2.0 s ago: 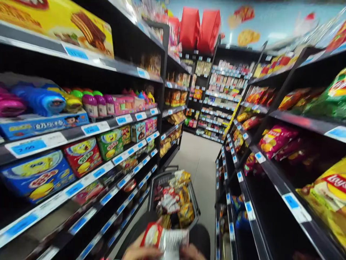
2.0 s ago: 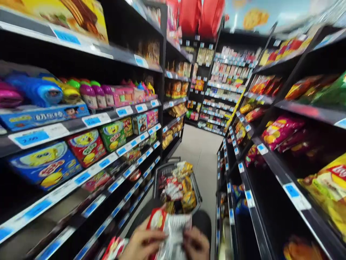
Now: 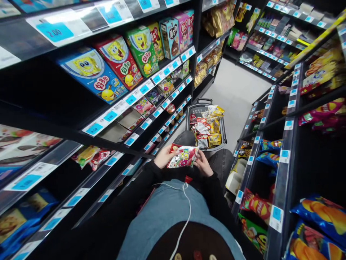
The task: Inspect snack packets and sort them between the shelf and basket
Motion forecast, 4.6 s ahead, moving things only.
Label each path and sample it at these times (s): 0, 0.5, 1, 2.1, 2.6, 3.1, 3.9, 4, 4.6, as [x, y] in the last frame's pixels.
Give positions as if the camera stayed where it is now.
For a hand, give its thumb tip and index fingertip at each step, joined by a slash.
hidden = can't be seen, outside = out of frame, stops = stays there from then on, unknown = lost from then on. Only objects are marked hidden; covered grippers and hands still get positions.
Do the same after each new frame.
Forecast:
red and white candy packet: [183, 156] [192, 153] [190, 158] [190, 159] [193, 154] [196, 156] [189, 166] [189, 165] [185, 168]
left hand: [181, 151]/[181, 148] [179, 146]/[181, 139] [187, 163]/[188, 150] [184, 161]/[188, 161] [187, 154]/[183, 137] [185, 158]/[195, 150] [194, 160]/[196, 158] [193, 159]/[197, 156] [193, 157]/[192, 155]
right hand: [196, 158]/[196, 149] [204, 159]/[208, 152] [215, 162]/[211, 153] [198, 166]/[196, 165] [201, 161]/[210, 157] [201, 155]/[197, 152] [196, 158]/[192, 150] [195, 157]/[192, 151] [196, 155]/[194, 158]

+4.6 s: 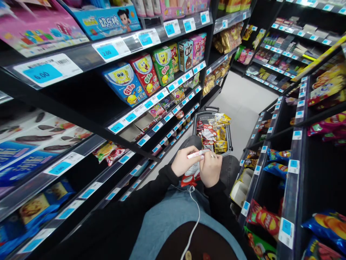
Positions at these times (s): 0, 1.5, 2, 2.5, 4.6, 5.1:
red and white candy packet: [193, 166] [202, 160] [204, 159] [205, 162] hidden hidden
left hand: [202, 156]/[200, 155] [196, 161]/[190, 147] [195, 155]/[197, 150] [197, 167]/[198, 146] unknown
right hand: [204, 156]/[201, 159] [216, 159]/[216, 160] [211, 163]/[213, 156] [216, 175]/[224, 156] [216, 165]/[215, 164] [215, 165]/[214, 164]

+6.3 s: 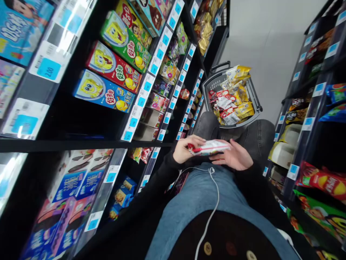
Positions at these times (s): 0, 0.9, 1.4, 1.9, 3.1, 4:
red and white candy packet: [210, 147] [218, 150] [217, 151] [220, 149] [219, 143] [225, 157]
left hand: [204, 155]/[198, 152] [215, 156]/[215, 147] [211, 153]/[212, 152] [217, 150]/[215, 149] [206, 144]/[210, 138] [214, 158]/[213, 155]
right hand: [226, 141]/[214, 143] [227, 157]/[230, 151] [222, 157]/[227, 157] [229, 152]/[226, 155] [240, 143]/[241, 139] [245, 165]/[244, 165]

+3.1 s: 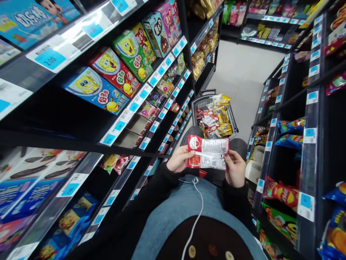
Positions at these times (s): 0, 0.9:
red and white candy packet: [208, 153] [214, 164]
left hand: [197, 153]/[200, 148] [204, 164]/[204, 162]
right hand: [224, 154]/[225, 151] [229, 171]/[229, 170]

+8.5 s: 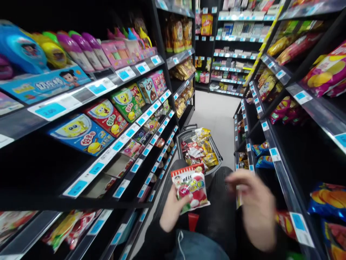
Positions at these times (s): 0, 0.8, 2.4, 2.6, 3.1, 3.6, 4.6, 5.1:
red and white candy packet: [191, 188] [199, 181] [195, 209] [195, 208] [197, 212] [196, 208] [181, 194] [177, 198]

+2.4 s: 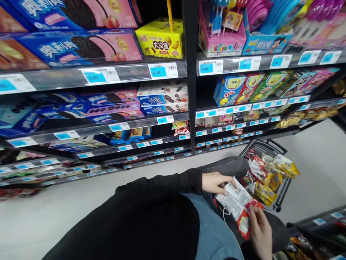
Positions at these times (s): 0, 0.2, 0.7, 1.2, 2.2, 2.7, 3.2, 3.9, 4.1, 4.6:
red and white candy packet: [239, 205] [243, 206] [244, 211] [245, 208] [225, 178] [222, 176] [225, 178] [223, 175] [222, 174] [219, 174]
right hand: [248, 210]/[247, 212] [251, 213]/[250, 215] [250, 217]/[250, 216] [253, 212]/[253, 212] [229, 179]/[229, 181] [224, 177]/[226, 178] [217, 172]/[216, 173] [216, 171]/[215, 171] [218, 170]/[216, 169] [223, 174]/[224, 173]

